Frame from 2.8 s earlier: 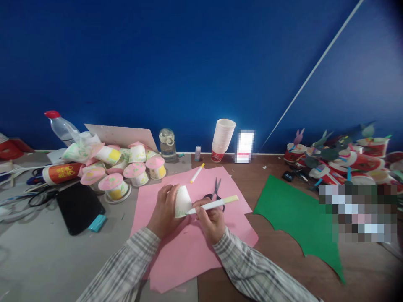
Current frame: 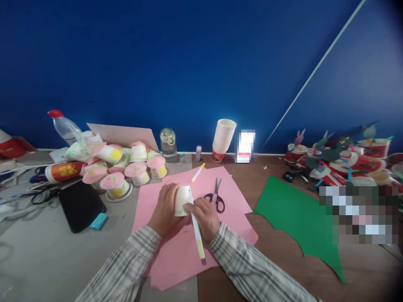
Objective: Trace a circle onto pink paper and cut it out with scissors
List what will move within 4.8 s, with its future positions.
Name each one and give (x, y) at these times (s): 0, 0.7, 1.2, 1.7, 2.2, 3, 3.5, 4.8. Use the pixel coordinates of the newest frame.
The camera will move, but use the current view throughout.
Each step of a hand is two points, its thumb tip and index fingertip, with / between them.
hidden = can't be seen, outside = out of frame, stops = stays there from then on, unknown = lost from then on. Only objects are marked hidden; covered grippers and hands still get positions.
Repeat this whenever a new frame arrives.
white marker with yellow-green cap: (196, 229) (220, 200) (211, 210) (211, 210) (213, 209) (213, 208) hidden (217, 208)
right hand: (191, 211)/(183, 208) (214, 195)/(201, 199) (197, 208)/(193, 212) (195, 208)/(192, 213) (199, 206)/(195, 209) (199, 206)/(195, 211) unknown

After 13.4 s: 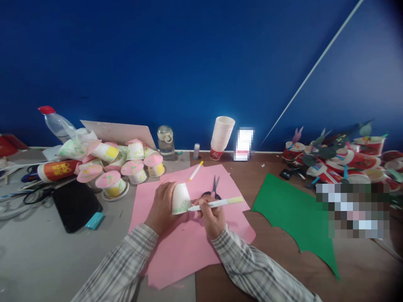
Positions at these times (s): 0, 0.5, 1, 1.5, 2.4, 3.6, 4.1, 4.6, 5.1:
white marker with yellow-green cap: (215, 204) (214, 210) (204, 216) (197, 223) (210, 206) (209, 206) (210, 204) (213, 201) (215, 199)
right hand: (201, 199)/(196, 206) (202, 199)/(198, 191) (199, 208)/(191, 195) (192, 206)/(184, 200) (194, 206)/(189, 206) (194, 207)/(189, 208) (196, 204)/(190, 206) (200, 201)/(193, 205) (202, 199)/(194, 203)

